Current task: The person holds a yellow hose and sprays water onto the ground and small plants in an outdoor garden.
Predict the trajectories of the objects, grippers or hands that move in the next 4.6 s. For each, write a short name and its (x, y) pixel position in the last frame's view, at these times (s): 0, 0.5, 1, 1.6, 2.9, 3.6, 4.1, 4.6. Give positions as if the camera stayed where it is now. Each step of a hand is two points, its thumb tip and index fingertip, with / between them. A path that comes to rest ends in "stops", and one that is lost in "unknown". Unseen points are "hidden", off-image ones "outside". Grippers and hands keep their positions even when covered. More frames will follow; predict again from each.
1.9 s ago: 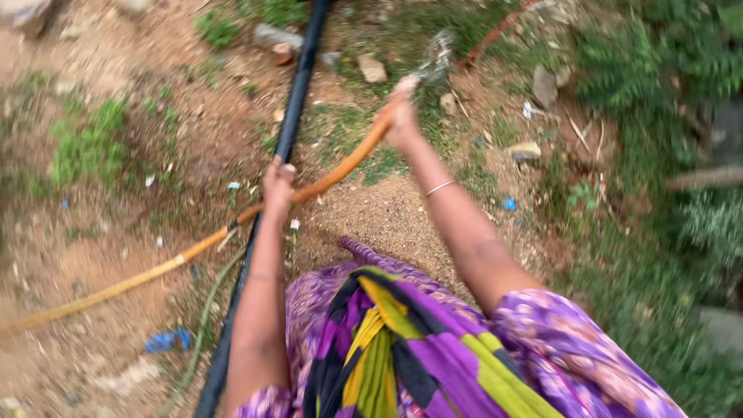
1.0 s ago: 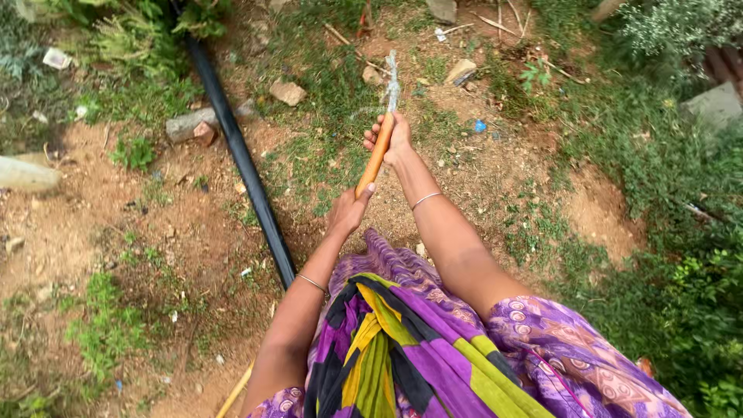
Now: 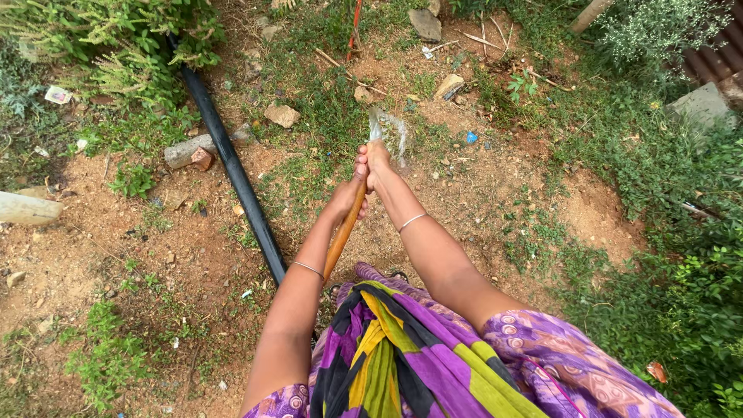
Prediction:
yellow-orange garden hose: (341, 238) (368, 152) (372, 139) hidden (294, 298) (369, 260) (372, 174) (375, 184)
left hand: (361, 166)/(369, 196) (367, 165)/(363, 196) (358, 163)/(370, 185) (364, 169)/(377, 187) (351, 235)/(335, 249) (389, 208)/(387, 218) (382, 183)/(373, 190) (385, 186)/(374, 195)
right hand: (378, 136)/(363, 149) (386, 134)/(359, 146) (372, 143)/(357, 149) (378, 147)/(366, 157) (376, 117)/(366, 127) (375, 153)/(371, 167) (379, 125)/(368, 143) (387, 129)/(372, 149)

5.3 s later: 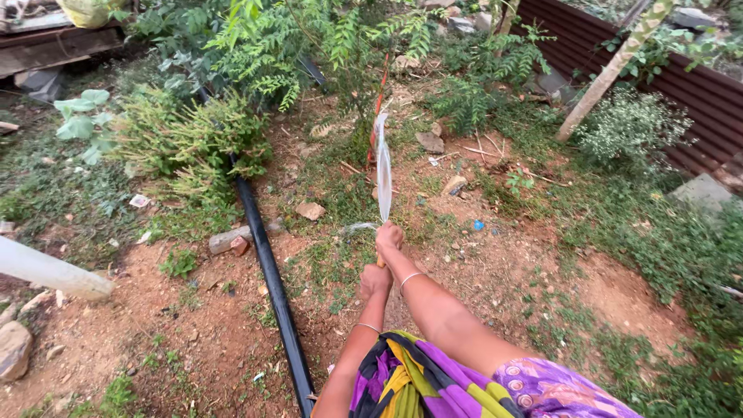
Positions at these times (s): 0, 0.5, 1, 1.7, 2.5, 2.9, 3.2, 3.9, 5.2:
yellow-orange garden hose: (381, 262) (329, 371) (328, 351) (319, 354) (326, 335) (328, 344) (335, 348) outside outside
left hand: (389, 260)/(381, 271) (378, 261)/(372, 270) (361, 262)/(358, 270) (357, 261)/(348, 267) (371, 392)/(361, 393) (375, 380)/(367, 386) (379, 381)/(372, 389) (375, 285)/(359, 274) (344, 265)/(360, 268)
right hand: (389, 215)/(380, 227) (383, 217)/(370, 231) (369, 216)/(355, 230) (358, 213)/(350, 228) (357, 209)/(348, 222) (360, 211)/(354, 225) (384, 212)/(375, 225) (380, 222)/(369, 233) (355, 230)/(343, 244)

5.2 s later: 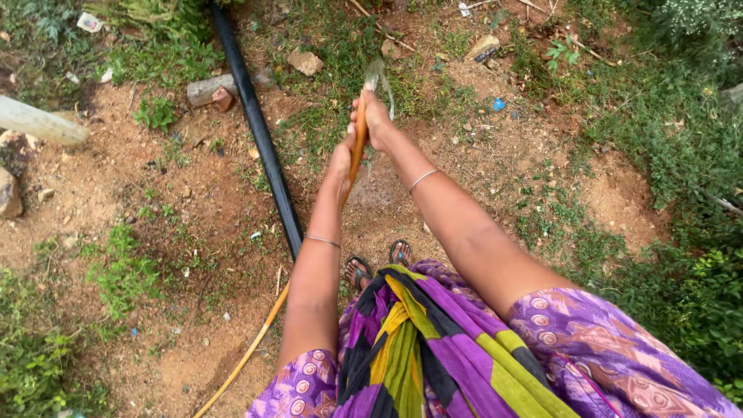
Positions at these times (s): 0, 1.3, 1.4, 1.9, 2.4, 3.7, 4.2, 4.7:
yellow-orange garden hose: (279, 304) (318, 254) (318, 252) (310, 246) (297, 254) (317, 260) (315, 267) (339, 229)
left hand: (350, 130)/(368, 134) (383, 147)/(384, 164) (383, 146)/(381, 162) (364, 128)/(363, 155) (352, 116)/(352, 140) (377, 159)/(371, 169) (383, 154)/(376, 168) (404, 158)/(393, 172)
right hand: (367, 87)/(350, 104) (395, 105)/(382, 124) (397, 106)/(384, 123) (380, 92)/(364, 105) (369, 84)/(358, 89) (396, 113)/(381, 125) (400, 115)/(385, 126) (434, 127)/(414, 133)

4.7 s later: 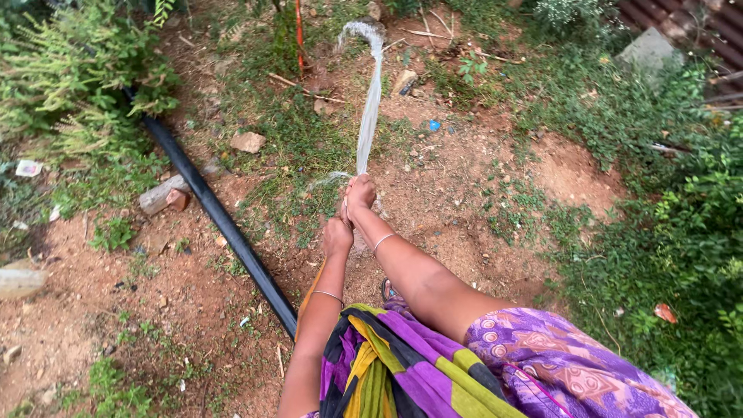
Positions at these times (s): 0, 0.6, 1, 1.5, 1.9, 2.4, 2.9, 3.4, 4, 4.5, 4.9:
yellow-orange garden hose: (309, 296) (312, 282) (309, 284) (316, 285) (317, 291) (332, 300) (348, 304) (355, 296) (420, 215) (372, 268) (370, 268)
left hand: (348, 210)/(344, 225) (352, 202)/(346, 225) (346, 197)/(347, 226) (359, 199)/(360, 224) (368, 206)/(365, 231) (396, 218)/(387, 242) (409, 222)/(402, 246) (416, 218)/(408, 243) (415, 212)/(410, 241) (418, 211)/(410, 236) (418, 211)/(409, 234)
right hand: (366, 173)/(350, 183) (376, 175)/(358, 184) (374, 175)/(358, 182) (387, 174)/(372, 184) (397, 185)/(382, 191) (423, 201)/(408, 205) (433, 203)/(419, 210) (437, 197)/(425, 203) (436, 191)/(423, 192) (439, 192)/(430, 196) (444, 193)/(430, 198)

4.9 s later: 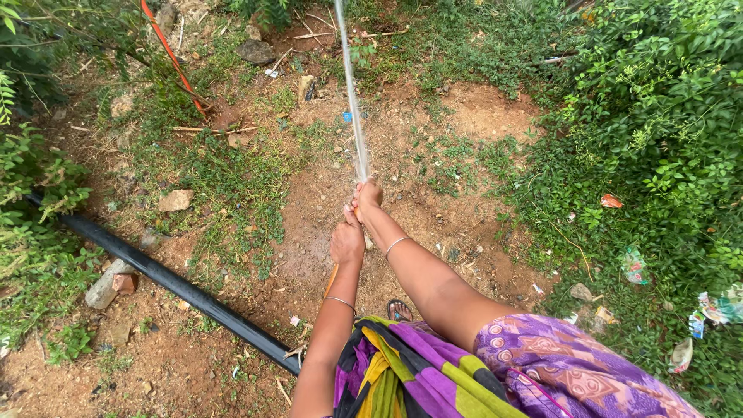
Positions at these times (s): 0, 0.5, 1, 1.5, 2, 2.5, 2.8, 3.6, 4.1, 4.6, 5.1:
yellow-orange garden hose: (331, 279) (325, 282) (312, 301) (308, 313) (309, 317) (309, 321) (312, 319) stops
left hand: (348, 207)/(353, 231) (337, 209)/(345, 230) (320, 216)/(328, 239) (320, 219)/(325, 240) (323, 221)/(328, 245) (324, 224)/(327, 246) (327, 224)/(330, 246) (327, 224)/(330, 246) (329, 225)/(331, 247) (332, 225)/(335, 247) (335, 223)/(338, 246)
right hand: (371, 178)/(359, 189) (360, 182)/(350, 191) (341, 189)/(332, 197) (342, 192)/(333, 200) (343, 198)/(336, 205) (343, 202)/(336, 206) (345, 199)/(339, 205) (346, 198)/(339, 204) (346, 199)/(339, 206) (351, 200)/(344, 205) (356, 197)/(349, 204)

